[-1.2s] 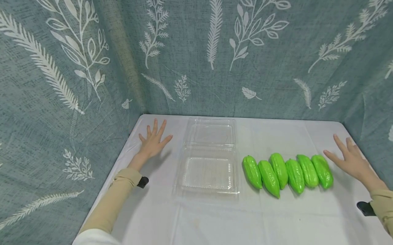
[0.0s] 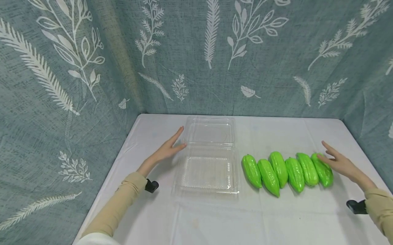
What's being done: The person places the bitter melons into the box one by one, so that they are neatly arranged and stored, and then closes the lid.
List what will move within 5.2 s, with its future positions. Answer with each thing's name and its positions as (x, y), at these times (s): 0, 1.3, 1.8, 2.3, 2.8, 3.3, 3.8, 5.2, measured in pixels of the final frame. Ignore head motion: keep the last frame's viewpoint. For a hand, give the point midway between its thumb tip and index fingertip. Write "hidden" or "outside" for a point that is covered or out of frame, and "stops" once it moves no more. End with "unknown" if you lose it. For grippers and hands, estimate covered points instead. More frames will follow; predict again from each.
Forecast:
green bitter melon: (322, 170) (322, 170) (323, 170) (323, 170) (325, 168) (325, 164) (326, 159) (304, 155)
left hand: (178, 134) (182, 142) stops
right hand: (309, 147) (306, 154) (306, 154) (307, 154) (307, 151) (310, 148) (313, 144) (296, 139)

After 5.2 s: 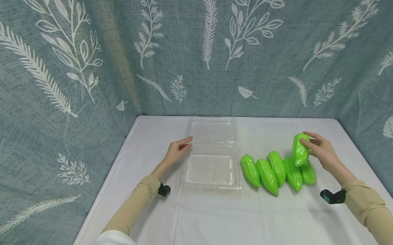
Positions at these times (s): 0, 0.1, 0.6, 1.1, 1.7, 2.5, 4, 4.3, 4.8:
green bitter melon: (300, 150) (298, 150) (283, 150) (266, 151) (244, 152) (225, 154) (198, 165) (195, 165) (192, 166)
right hand: (292, 135) (289, 134) (274, 134) (256, 135) (236, 138) (218, 140) (191, 150) (188, 151) (184, 151)

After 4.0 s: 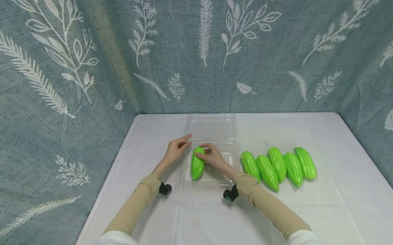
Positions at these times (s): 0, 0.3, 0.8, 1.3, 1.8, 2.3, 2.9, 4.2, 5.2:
right hand: (190, 149) (187, 149) (183, 149) (183, 149) (184, 149) (185, 150) (189, 149) (197, 145) (224, 142)

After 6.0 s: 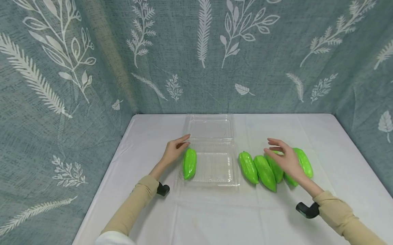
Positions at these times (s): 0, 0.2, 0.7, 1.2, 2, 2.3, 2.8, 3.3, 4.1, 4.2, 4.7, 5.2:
green bitter melon: (303, 163) (303, 163) (303, 163) (303, 163) (303, 163) (303, 163) (303, 164) (303, 164) (302, 164) (302, 164) (304, 163) (305, 155)
right hand: (256, 143) (264, 141) (276, 139) (290, 135) (285, 148) (284, 151) (284, 151) (285, 151) (285, 151) (285, 151) (288, 150) (288, 142)

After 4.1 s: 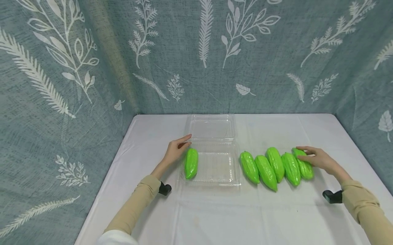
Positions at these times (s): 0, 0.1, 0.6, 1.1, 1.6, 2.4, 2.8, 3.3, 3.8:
green bitter melon: (303, 163) (303, 163) (305, 162) (306, 154) (307, 148) (298, 146) (294, 145) (286, 145) (278, 145)
right hand: (286, 151) (286, 151) (288, 149) (289, 142) (292, 135) (285, 133) (282, 132) (276, 132) (268, 132)

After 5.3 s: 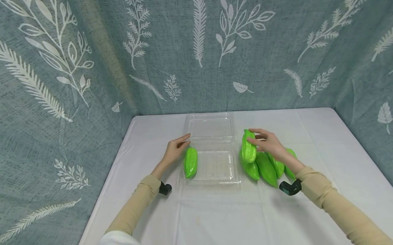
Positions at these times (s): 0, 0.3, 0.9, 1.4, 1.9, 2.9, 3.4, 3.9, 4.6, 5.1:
green bitter melon: (249, 146) (244, 148) (233, 153) (225, 154) (219, 157) (210, 162) (207, 163) stops
right hand: (239, 134) (234, 135) (223, 139) (216, 141) (210, 144) (200, 150) (197, 151) (193, 152) stops

